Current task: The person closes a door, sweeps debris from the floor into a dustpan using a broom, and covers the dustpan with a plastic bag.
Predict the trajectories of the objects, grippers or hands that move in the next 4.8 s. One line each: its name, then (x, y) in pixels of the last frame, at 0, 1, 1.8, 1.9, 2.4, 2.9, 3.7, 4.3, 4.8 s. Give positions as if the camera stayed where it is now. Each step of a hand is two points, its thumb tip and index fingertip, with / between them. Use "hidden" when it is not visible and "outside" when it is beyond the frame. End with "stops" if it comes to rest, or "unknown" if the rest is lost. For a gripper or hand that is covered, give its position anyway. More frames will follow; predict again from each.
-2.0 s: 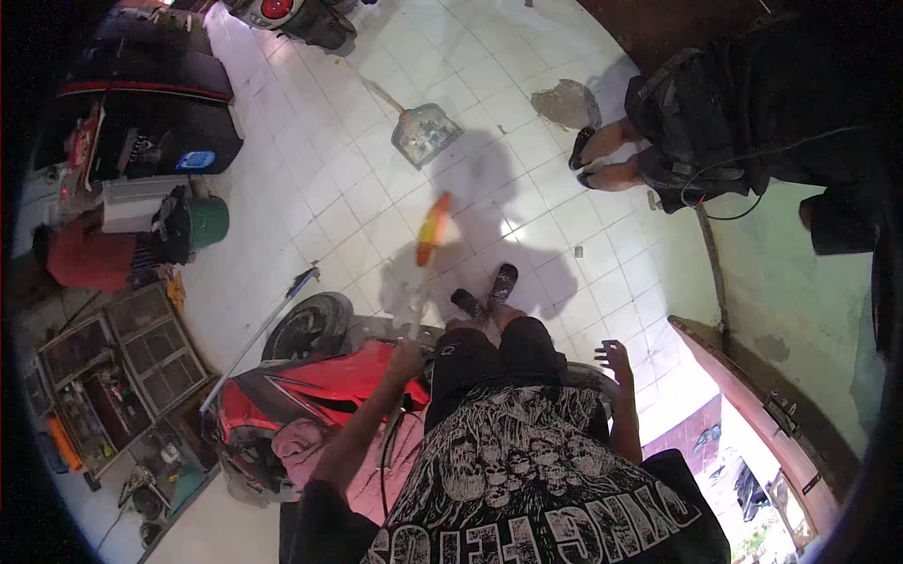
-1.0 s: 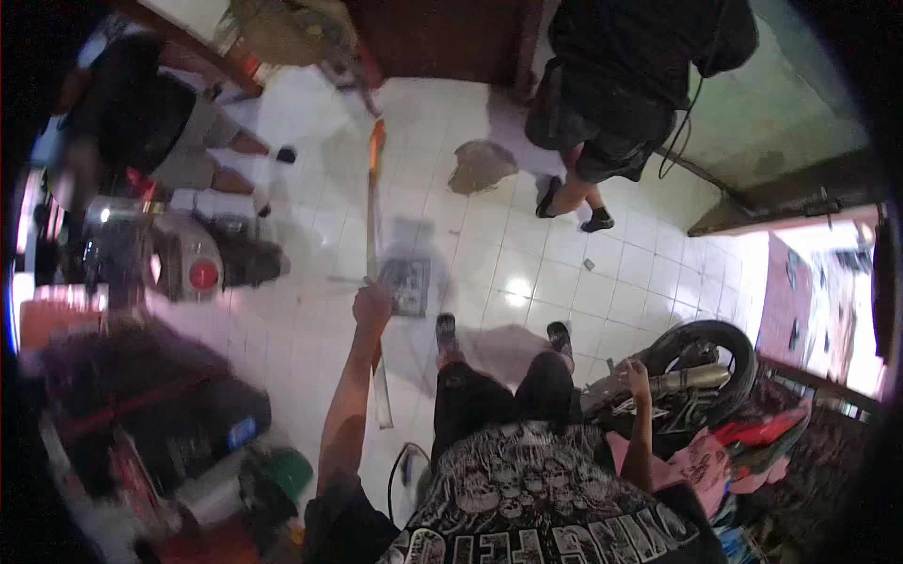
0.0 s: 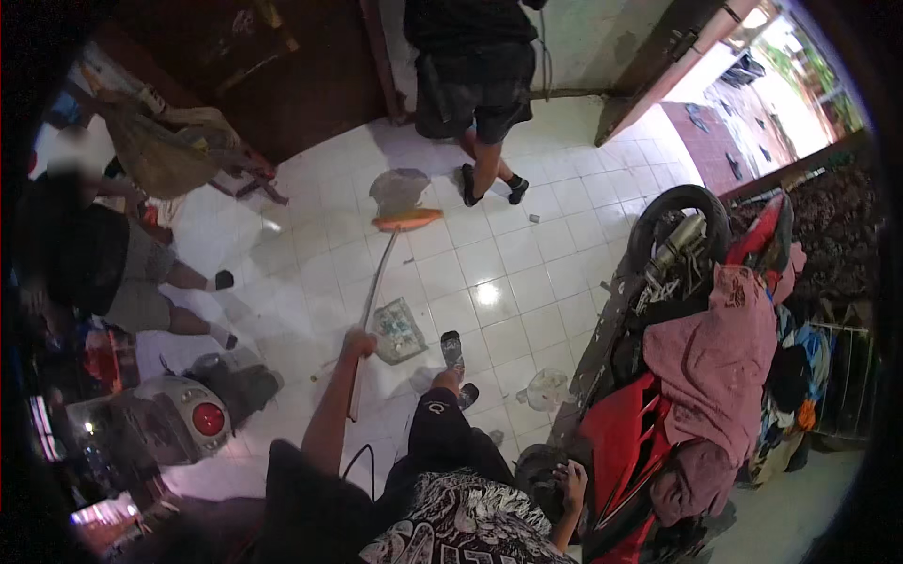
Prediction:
broom with orange head: (377, 289) (393, 177) (400, 279) (404, 268) (419, 214) (415, 295) (470, 329) (433, 316) (474, 344)
left hand: (400, 353)/(395, 352) (386, 212)/(385, 210) (378, 329)/(377, 323) (379, 317)/(379, 312) (407, 251)/(405, 253) (380, 349)/(380, 335) (434, 383)/(431, 377) (397, 378)/(396, 375) (429, 383)/(430, 385)
right hand: (581, 476)/(579, 474) (581, 485)/(579, 485) (575, 464)/(570, 466) (572, 474)/(565, 478) (579, 503)/(576, 505) (580, 464)/(576, 467) (574, 484)/(570, 486) (592, 462)/(586, 466) (577, 469)/(572, 470)

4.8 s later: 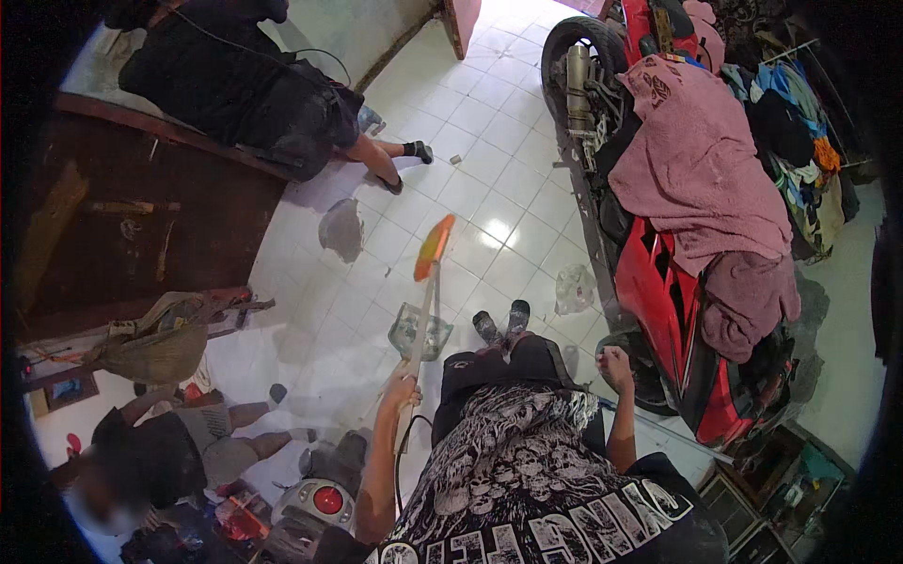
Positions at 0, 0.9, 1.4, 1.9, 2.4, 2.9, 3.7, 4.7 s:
broom with orange head: (423, 321) (392, 332) (464, 277) (515, 200) (489, 129) (426, 49) (466, 12) outside
left hand: (414, 377)/(415, 379) (392, 412)/(390, 410) (450, 332)/(449, 339) (499, 232)/(499, 241) (481, 154)/(465, 163) (386, 99)/(377, 108) (411, 18)/(405, 14) outside
right hand: (607, 349)/(604, 352) (387, 387)/(373, 373) (450, 322)/(449, 317) (499, 243)/(492, 239) (468, 185)/(464, 181) (420, 78)/(417, 70) outside outside

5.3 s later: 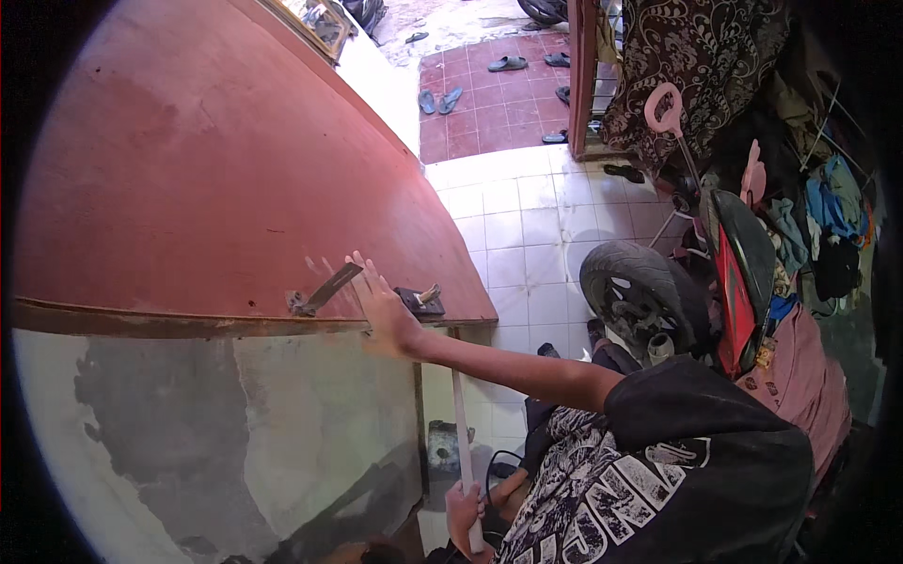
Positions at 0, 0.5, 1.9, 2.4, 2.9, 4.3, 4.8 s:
broom with orange head: (461, 423) (464, 409) (418, 298) (429, 320) (417, 329) (421, 353) (422, 369)
pink wooden door with latch: (254, 183) (300, 165) (475, 95) (455, 118) (441, 140) (402, 167) (390, 173)
left hand: (477, 483)/(476, 492) (491, 485)/(496, 491) (438, 330)/(438, 332) (437, 371)/(431, 362) (420, 378)/(419, 378) (425, 406)/(424, 401) (435, 429)/(439, 428)
right hand: (350, 336)/(358, 261) (429, 274)/(415, 212) (434, 277)/(426, 260) (428, 268)/(426, 257) (431, 269)/(426, 254) (434, 273)/(411, 212) (428, 272)/(409, 210)

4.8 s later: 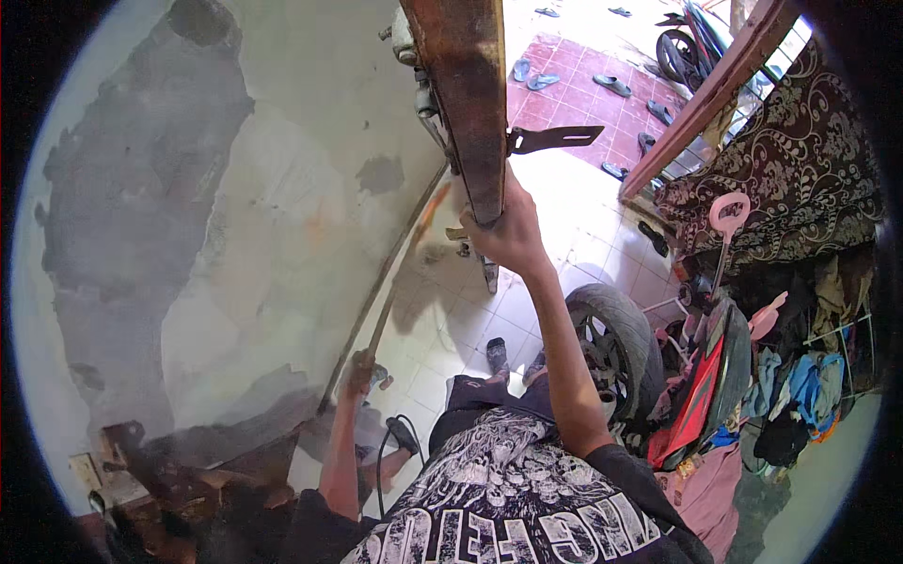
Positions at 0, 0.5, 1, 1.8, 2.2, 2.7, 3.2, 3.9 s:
broom with orange head: (389, 299) (399, 290) (380, 297) (390, 306) (394, 335) (383, 308) (381, 296) (382, 349)
pink wooden door with latch: (466, 106) (446, 104) (445, 102) (458, 104) (432, 92) (431, 91) (429, 88) (426, 116)
left hand: (370, 363)/(374, 363) (384, 330)/(382, 325) (359, 357)/(361, 349) (370, 354)/(372, 356) (370, 397)/(371, 400) (375, 348)/(366, 354) (370, 332)/(364, 330) (366, 403)/(362, 396)
right hand: (473, 213)/(493, 145) (463, 216)/(481, 148) (478, 211)/(492, 156) (487, 212)/(504, 155) (473, 216)/(496, 155) (469, 189)/(501, 151) (466, 202)/(499, 147) (462, 201)/(497, 148)

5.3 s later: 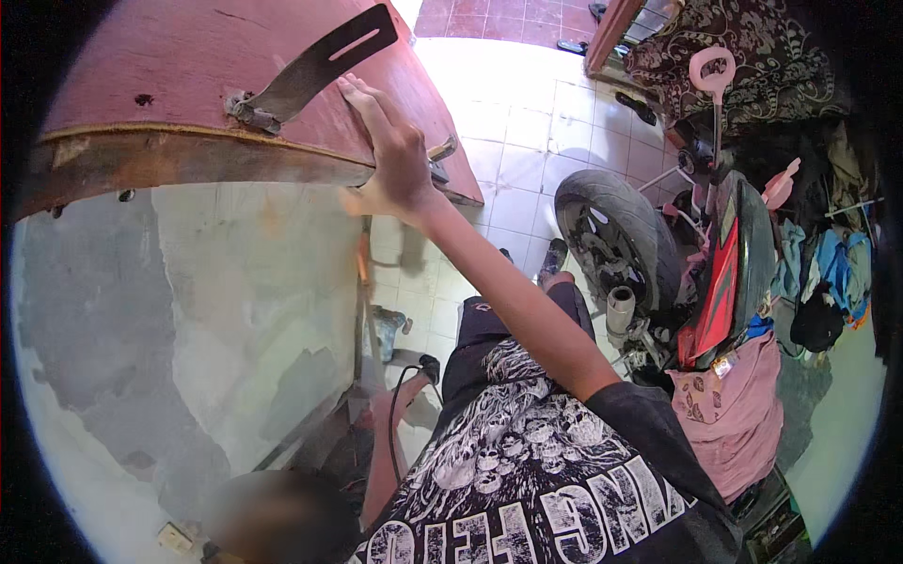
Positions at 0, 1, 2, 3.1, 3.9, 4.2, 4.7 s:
broom with orange head: (367, 317) (363, 252) (381, 311) (392, 300) (384, 227) (395, 264) (376, 268)
pink wooden door with latch: (254, 99) (308, 88) (301, 99) (316, 75) (371, 6) (360, 35) (379, 63)
left hand: (386, 375)/(380, 368) (368, 301)/(364, 298) (383, 371)/(373, 361) (381, 369)/(377, 366) (389, 270)/(383, 261) (388, 327)/(384, 310) (380, 329)/(372, 314)
right hand: (331, 170)/(348, 83) (344, 139)/(355, 77) (335, 149)/(343, 88) (343, 140)/(350, 96) (347, 159)/(360, 127) (346, 154)/(351, 131) (358, 141)/(360, 114)

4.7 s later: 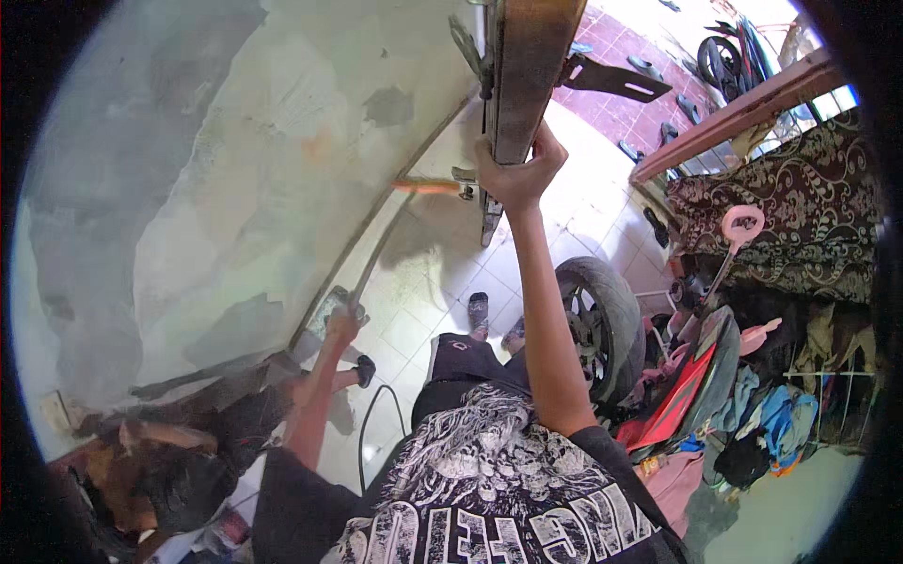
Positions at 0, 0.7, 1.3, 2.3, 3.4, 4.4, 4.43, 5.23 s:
broom with orange head: (374, 257) (401, 350) (383, 364) (373, 426) (414, 438) (420, 459) (417, 462) (394, 431)
pink wooden door with latch: (522, 85) (536, 211) stops
left hand: (351, 316)/(350, 297) (378, 400)/(377, 392) (373, 413)/(370, 403) (378, 462)/(376, 456) (402, 472)/(399, 462) (390, 497)/(388, 486) (386, 503)/(383, 491) (382, 468)/(382, 460)
right hand: (485, 133)/(500, 114) (600, 355)/(628, 319) (607, 480)/(611, 464) (571, 541)/(575, 531) (572, 554)/(576, 544) (550, 549)/(553, 539) stops

